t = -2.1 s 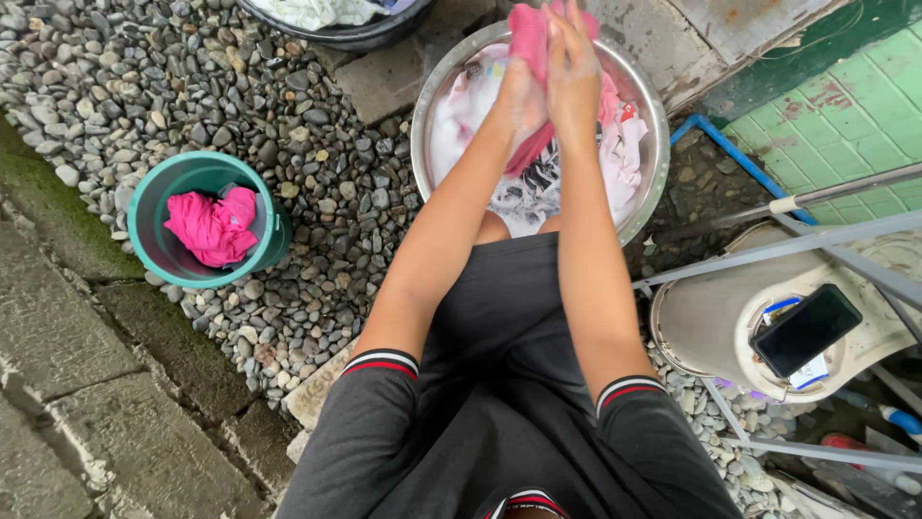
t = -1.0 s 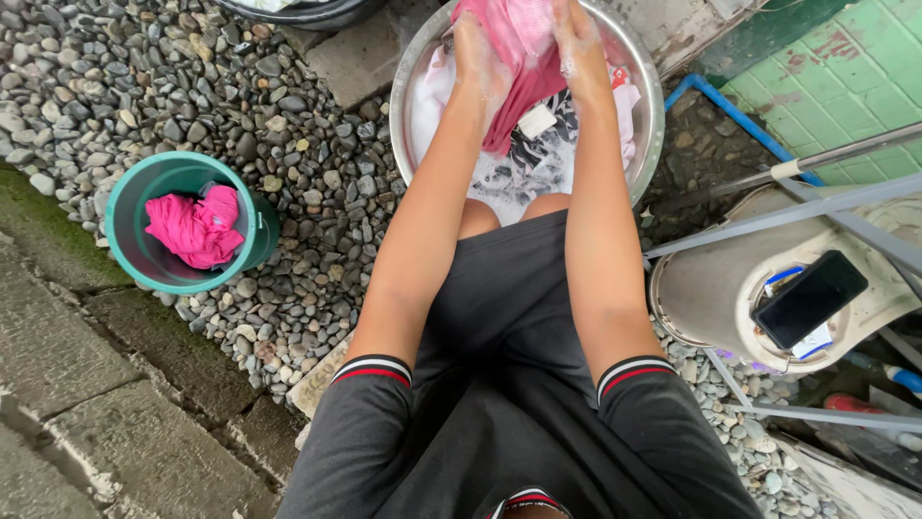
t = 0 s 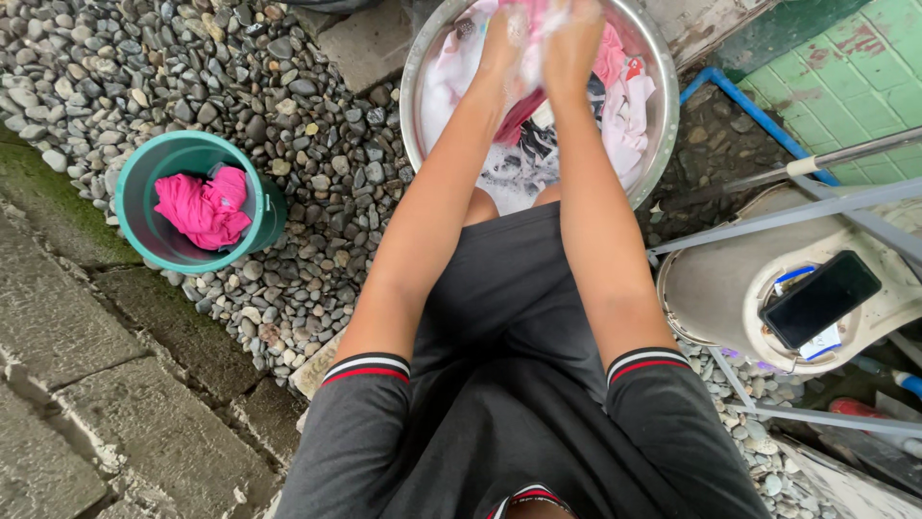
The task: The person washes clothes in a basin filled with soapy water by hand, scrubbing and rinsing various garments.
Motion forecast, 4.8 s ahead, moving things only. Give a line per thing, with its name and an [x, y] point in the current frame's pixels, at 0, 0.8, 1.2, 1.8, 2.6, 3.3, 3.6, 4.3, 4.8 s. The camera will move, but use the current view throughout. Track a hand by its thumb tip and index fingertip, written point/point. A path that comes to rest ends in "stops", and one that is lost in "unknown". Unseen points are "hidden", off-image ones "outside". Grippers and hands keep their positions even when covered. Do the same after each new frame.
coral pink garment: [526, 72] [529, 103] [541, 80] [519, 49] [543, 73] [535, 68] [537, 70] [551, 82] [510, 87]
left hand: [528, 13]/[539, 22] [565, 35]/[572, 47] [542, 28]/[543, 12] outside [543, 19]/[557, 18] outside/[510, 11] [543, 36]/[554, 45] [534, 73]/[523, 82] [462, 1]/outside
right hand: [550, 0]/[551, 3] [591, 2]/outside [614, 4]/[607, 2] [526, 51]/[537, 14] outside [551, 17]/outside outside [652, 8]/outside [528, 49]/[527, 30]

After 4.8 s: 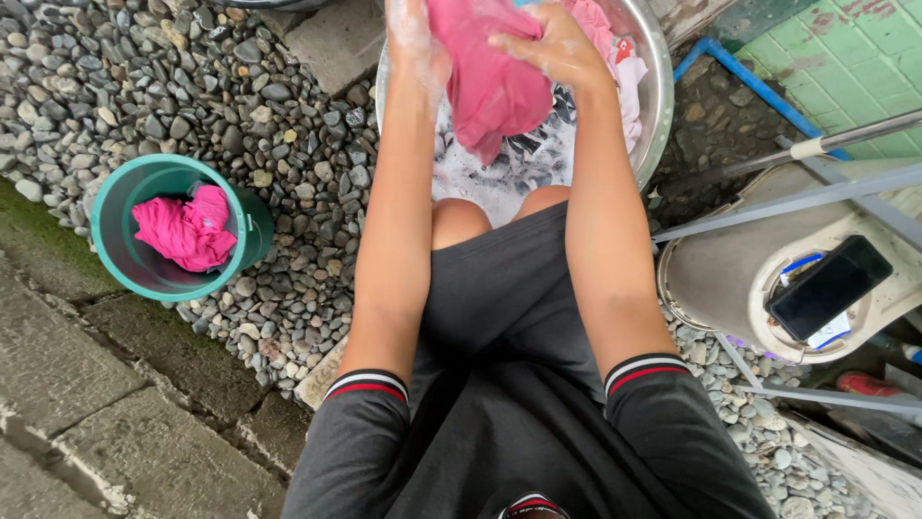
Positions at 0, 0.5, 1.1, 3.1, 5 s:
coral pink garment: [493, 75] [536, 76] [509, 91] [520, 92] [520, 87]
left hand: outside [527, 31]/[530, 25] [495, 9]/[505, 7] [512, 11]/[523, 23] [510, 19]/[516, 10]
right hand: [509, 33]/[507, 12] outside [542, 20]/[546, 4] outside [559, 18]/[555, 18]

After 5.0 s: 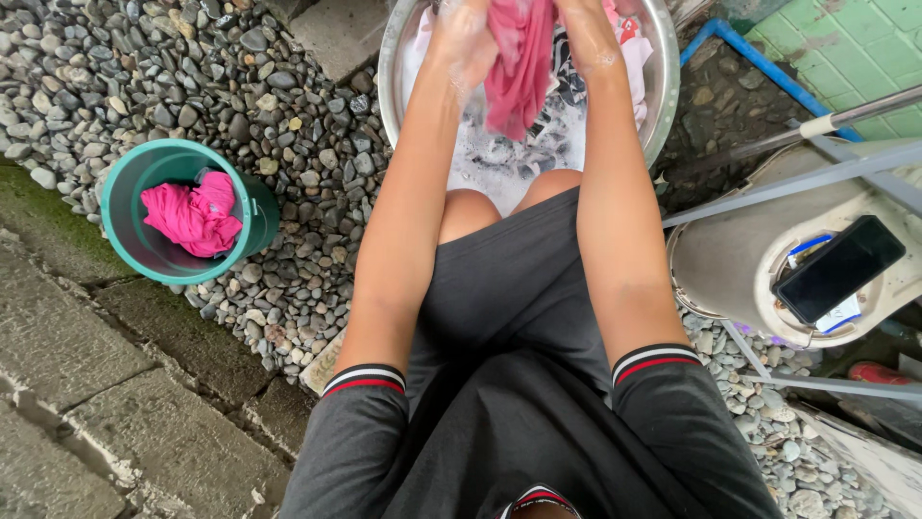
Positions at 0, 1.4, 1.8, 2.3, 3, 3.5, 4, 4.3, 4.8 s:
coral pink garment: [519, 61] [498, 60] [447, 104] [440, 85] [431, 100] [442, 104] [444, 93] [450, 94] [448, 58]
white laundry soap bar: [526, 64] [526, 64] [526, 64] [509, 99] [494, 131] [507, 128] hidden hidden hidden
left hand: outside [474, 72]/[475, 26] [429, 89]/[450, 90] [405, 71]/[438, 61] [401, 95]/[434, 91] [442, 105]/[457, 99] [473, 79]/[497, 70] [482, 76]/[501, 70] [455, 48]/[480, 41]

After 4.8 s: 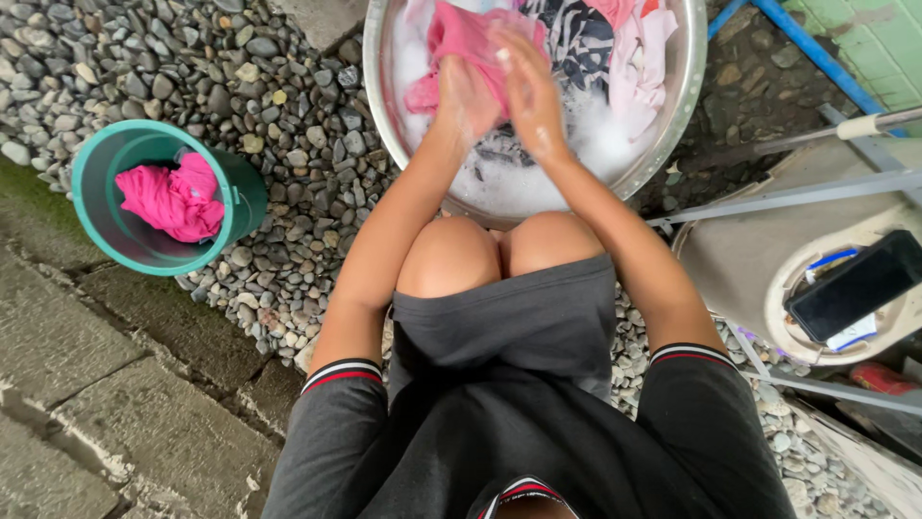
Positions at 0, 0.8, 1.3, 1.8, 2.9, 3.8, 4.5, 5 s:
coral pink garment: [468, 55] [457, 73] [462, 83] [454, 86] [483, 91] [455, 92] [487, 84] [474, 91]
left hand: [476, 42]/[506, 36] [446, 59]/[480, 53] [500, 89]/[510, 81] [488, 91]/[496, 97] [486, 79]/[497, 67] [491, 97]/[504, 91] [470, 89]/[491, 83] [518, 112]/[527, 109]
right hand: [510, 57]/[501, 33] [502, 100]/[492, 80] [532, 69]/[519, 60] [509, 83]/[506, 69] [554, 90]/[545, 82] [485, 94]/[489, 85] [522, 104]/[532, 76] [513, 65]/[519, 69]

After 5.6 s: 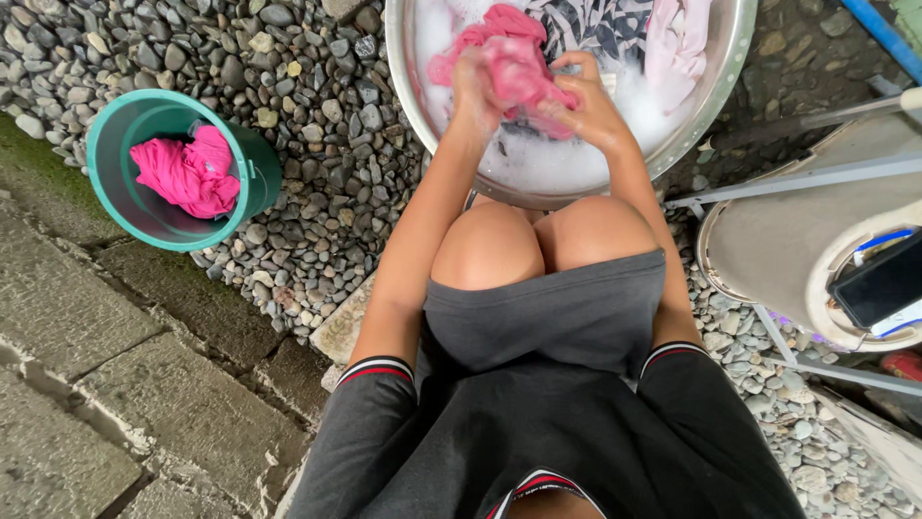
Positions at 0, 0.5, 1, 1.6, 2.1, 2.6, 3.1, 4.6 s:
coral pink garment: [507, 69] [498, 78] [535, 70] [536, 88] [555, 97] [514, 80] [543, 114] [498, 124]
left hand: [496, 49]/[516, 46] [541, 84]/[552, 89] [558, 50]/[565, 51] [524, 69]/[548, 67] [561, 87]/[550, 60] [484, 47]/[486, 30] [524, 98]/[538, 103] [524, 105]/[517, 78]
right hand: [555, 89]/[559, 88] [537, 60]/[547, 80] [560, 95]/[553, 75] [522, 61]/[534, 49] [591, 32]/[588, 42] [547, 106]/[552, 84] [524, 64]/[538, 63] [558, 122]/[563, 106]

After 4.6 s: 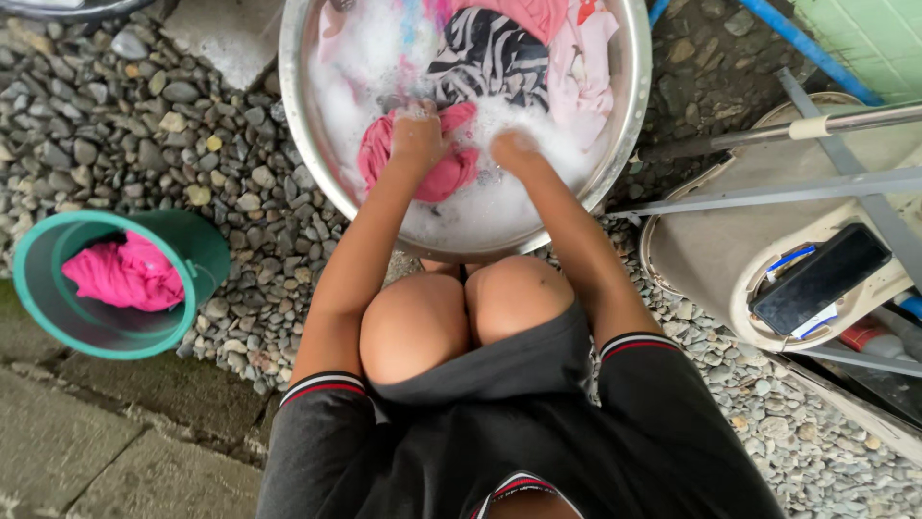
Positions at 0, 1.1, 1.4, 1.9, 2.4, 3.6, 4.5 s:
coral pink garment: [425, 154] [480, 107] [475, 115] [470, 130] [501, 116] stops
white laundry soap bar: hidden [607, 82] [487, 112] [492, 105] [453, 146] hidden [436, 134]
left hand: [446, 130]/[433, 105] [399, 124]/[405, 122] [433, 172]/[419, 180] [434, 190]/[420, 191] [419, 156]/[416, 162] [406, 161]/[431, 148] [418, 161]/[423, 150]
right hand: [488, 134]/[490, 117] [579, 57]/[591, 58] [483, 111]/[488, 96] [472, 112]/[481, 90] [474, 136]/[478, 101] [423, 156]/[408, 155] [440, 136]/[428, 124]

